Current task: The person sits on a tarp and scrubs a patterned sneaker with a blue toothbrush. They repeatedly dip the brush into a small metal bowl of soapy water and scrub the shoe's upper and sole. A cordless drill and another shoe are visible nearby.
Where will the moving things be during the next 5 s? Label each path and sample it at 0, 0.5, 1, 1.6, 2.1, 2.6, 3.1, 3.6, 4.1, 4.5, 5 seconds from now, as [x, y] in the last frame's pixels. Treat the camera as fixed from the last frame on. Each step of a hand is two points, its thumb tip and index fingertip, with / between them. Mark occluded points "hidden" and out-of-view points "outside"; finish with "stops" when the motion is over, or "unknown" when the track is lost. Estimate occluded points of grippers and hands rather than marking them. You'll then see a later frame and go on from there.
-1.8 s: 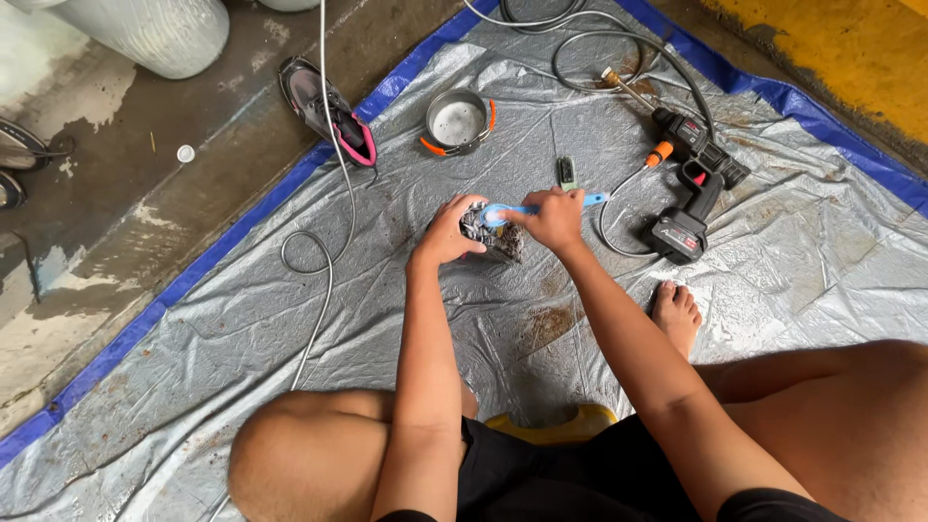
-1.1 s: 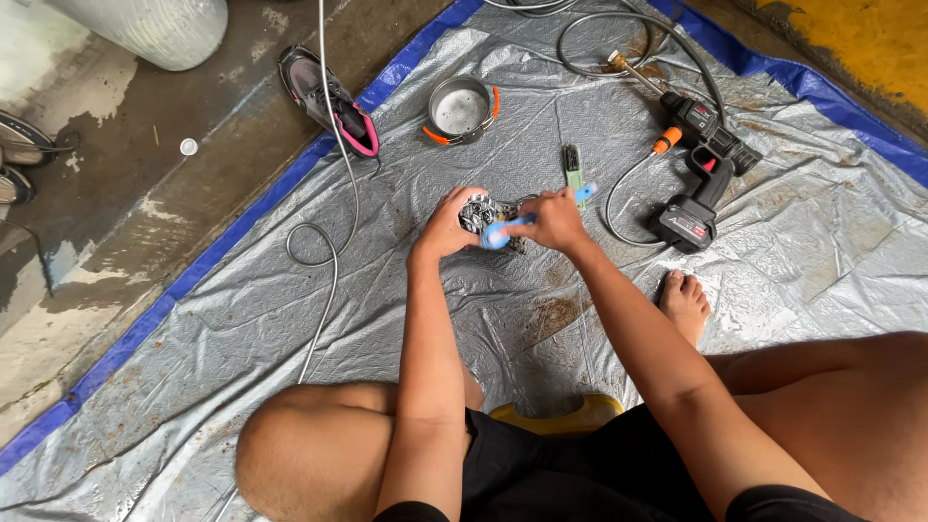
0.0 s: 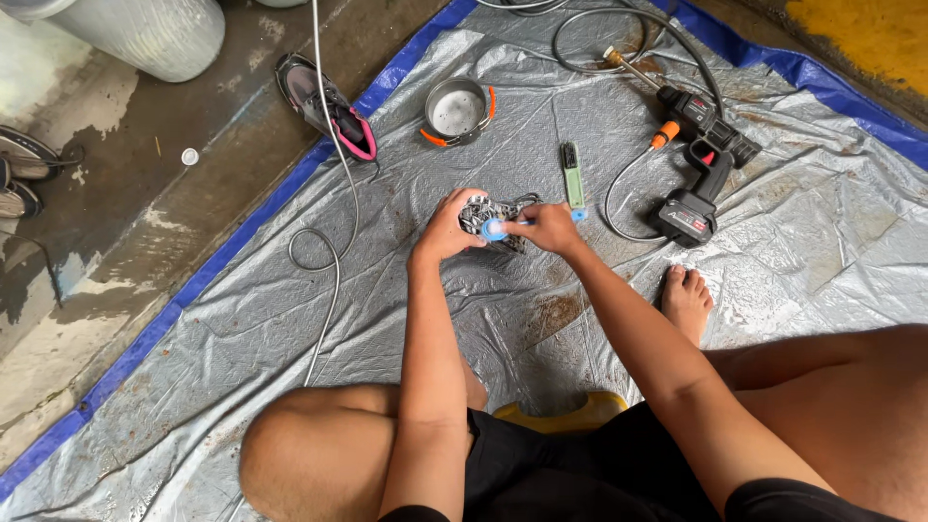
sneaker with black patterned sole: [493, 220] [501, 216] [503, 217] [494, 232] [504, 234] stops
blue toothbrush-style scrub brush: [529, 223] [546, 227] [529, 231] [550, 216] [533, 211] [550, 228] [560, 220] [564, 223] [558, 202] [567, 204] [565, 198]
left hand: [482, 247]/[487, 196] [493, 248]/[474, 203] [487, 251]/[470, 205] [478, 250]/[483, 200] [486, 250]/[493, 199] [487, 248]/[494, 199] [490, 253]/[498, 204] stops
right hand: [494, 230]/[516, 230] [512, 225]/[538, 234] [489, 231]/[514, 234] [520, 208]/[543, 224] [507, 210]/[526, 219] [525, 218]/[547, 236] [530, 214]/[553, 229] [537, 218]/[563, 231] [524, 206]/[554, 210] [532, 208]/[563, 214] [532, 204]/[564, 204]

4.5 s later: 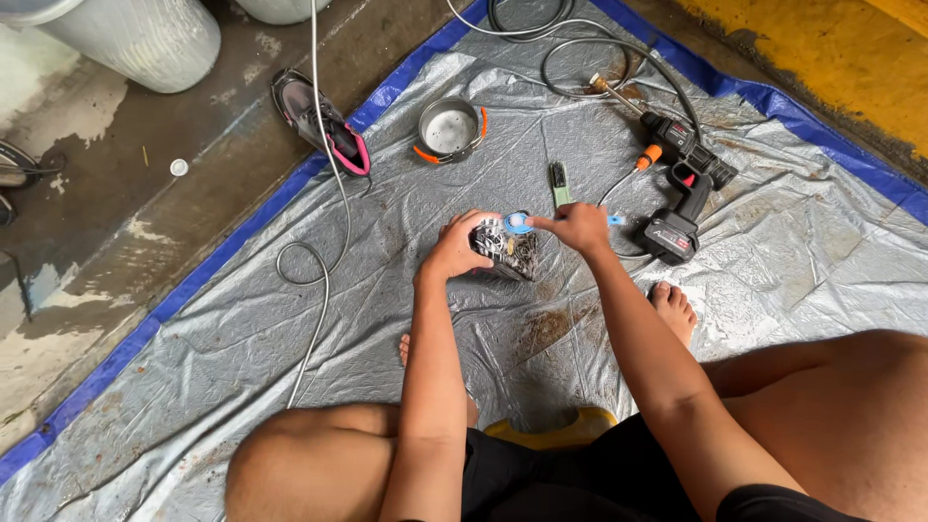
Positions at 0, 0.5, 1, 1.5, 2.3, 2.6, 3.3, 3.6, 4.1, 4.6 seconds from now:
blue toothbrush-style scrub brush: [558, 220] [556, 215] [551, 218] [548, 231] [540, 236] [540, 230] [529, 231] [534, 227] [542, 229] [553, 243]
right hand: [524, 224]/[554, 230] [525, 220]/[556, 221] [517, 223]/[548, 225] [519, 233]/[547, 236] [511, 241]/[545, 247] [513, 233]/[542, 240] [502, 232]/[534, 242] [510, 224]/[538, 236] [518, 226]/[549, 239] [519, 235]/[540, 252]

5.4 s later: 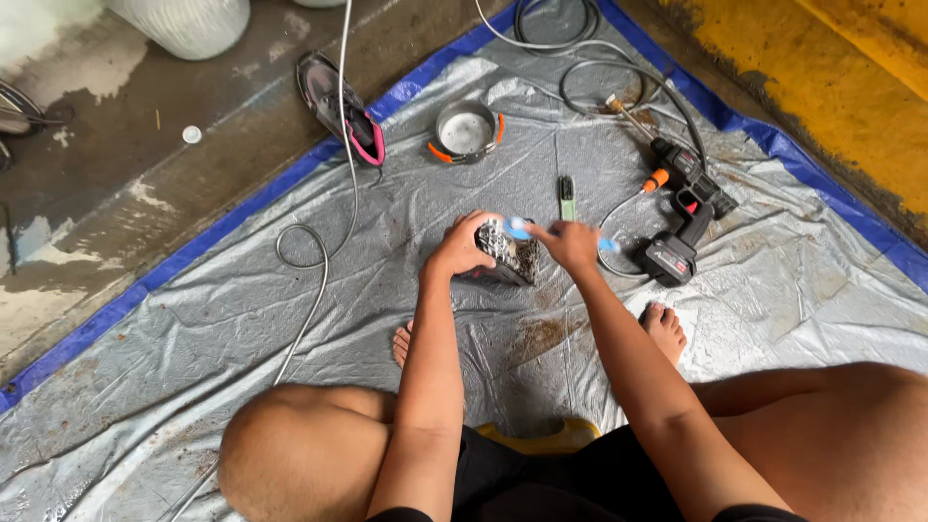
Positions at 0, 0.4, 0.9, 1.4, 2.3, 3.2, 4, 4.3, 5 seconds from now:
blue toothbrush-style scrub brush: [557, 236] [554, 248] [544, 246] [544, 251] [548, 258] [534, 187] [544, 262] [540, 262] [542, 228]
right hand: [523, 226]/[548, 241] [527, 234]/[548, 255] [515, 234]/[525, 242] [513, 243]/[525, 247] [521, 254]/[542, 270] [503, 213]/[530, 193] [521, 255]/[544, 272] [514, 253]/[539, 273] [509, 249]/[541, 234]

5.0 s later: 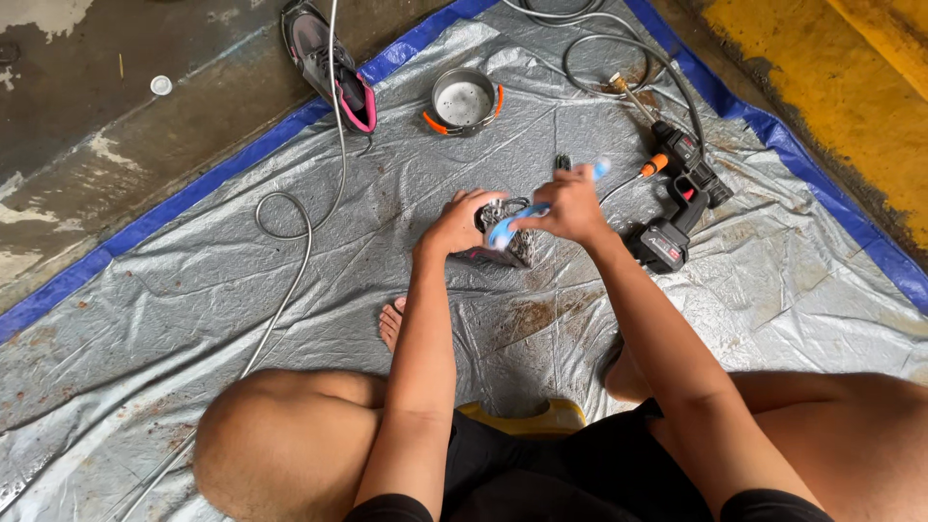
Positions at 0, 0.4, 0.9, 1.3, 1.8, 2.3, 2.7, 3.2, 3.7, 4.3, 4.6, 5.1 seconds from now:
sneaker with black patterned sole: [503, 236] [511, 236] [513, 240] [514, 242] [510, 231] [507, 237] [504, 234] [500, 230] [499, 217] [495, 216] [491, 215] [488, 212]
blue toothbrush-style scrub brush: [542, 207] [536, 192] [535, 167] [555, 163] [554, 215] [535, 216] [544, 213] [547, 223] [521, 224] [516, 236] [506, 223] [505, 240]
left hand: [497, 250]/[510, 198] [497, 254]/[519, 206] [496, 254]/[510, 212] [498, 257]/[512, 213] [497, 247]/[503, 198] [495, 253]/[500, 203] [493, 254]/[500, 206] [493, 245]/[496, 195] [498, 235]/[484, 192] [494, 236]/[474, 194] [491, 235]/[471, 192] [485, 228]/[460, 196]
right hand: [507, 228]/[540, 213] [510, 233]/[533, 204] [511, 203]/[541, 178] [522, 196]/[554, 170] [525, 194]/[537, 212] [506, 206]/[539, 226] [518, 207]/[556, 227] [532, 213]/[536, 234] [514, 211]/[504, 207] [511, 225]/[500, 218] [501, 213]/[492, 203] [490, 230]/[483, 223]

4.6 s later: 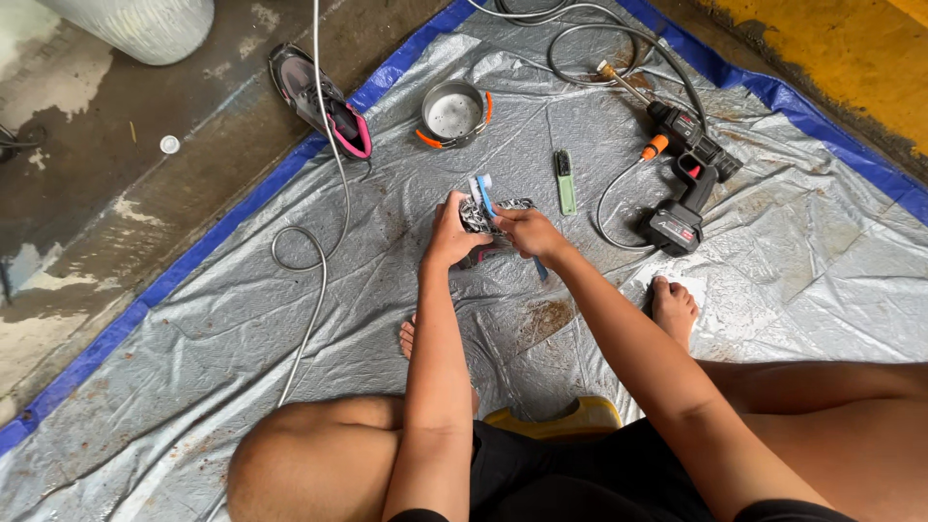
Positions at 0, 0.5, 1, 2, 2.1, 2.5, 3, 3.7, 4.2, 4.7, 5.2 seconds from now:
blue toothbrush-style scrub brush: [506, 228] [508, 245] [511, 257] [506, 228] [512, 238] [509, 246] [491, 248] [505, 255] [514, 258] [520, 263] [539, 244]
left hand: [492, 241]/[468, 202] [486, 235]/[458, 207] [471, 239]/[450, 206] [494, 243]/[469, 206] [492, 246]/[468, 206] [482, 248]/[463, 211] [476, 253]/[462, 215] [474, 257]/[459, 216] [473, 259]/[459, 219] [473, 267]/[461, 222] [507, 243]/[470, 231]
right hand: [499, 219]/[490, 209] [490, 237]/[484, 230] [502, 252]/[489, 248] [502, 233]/[490, 217] [516, 250]/[500, 236] [509, 251]/[495, 244] [485, 235]/[477, 227] [500, 245]/[487, 239] [502, 252]/[490, 241] [511, 264]/[502, 252] [530, 245]/[526, 235]

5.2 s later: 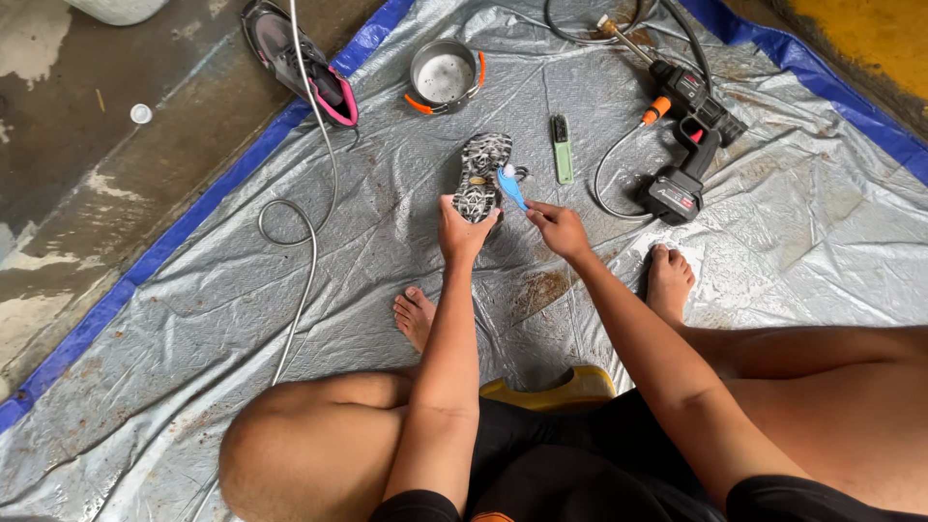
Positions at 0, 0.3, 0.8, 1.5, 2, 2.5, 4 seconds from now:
sneaker with black patterned sole: [480, 180] [500, 190] [505, 193] [505, 190] [503, 191] [505, 190] [486, 202]
blue toothbrush-style scrub brush: [534, 215] [542, 209] [568, 204] [557, 184] [538, 189] [532, 184] [531, 199]
left hand: [500, 213]/[462, 201] [499, 200]/[470, 197] [511, 215]/[485, 199] [510, 215]/[488, 199] [508, 215]/[492, 201] [507, 213]/[491, 201] [481, 191]/[466, 186]
right hand: [524, 215]/[520, 204] [510, 213]/[518, 206] [554, 204]/[554, 202] [541, 194]/[542, 193] [527, 198]/[526, 195] [521, 195]/[543, 198] [529, 181]/[520, 201]

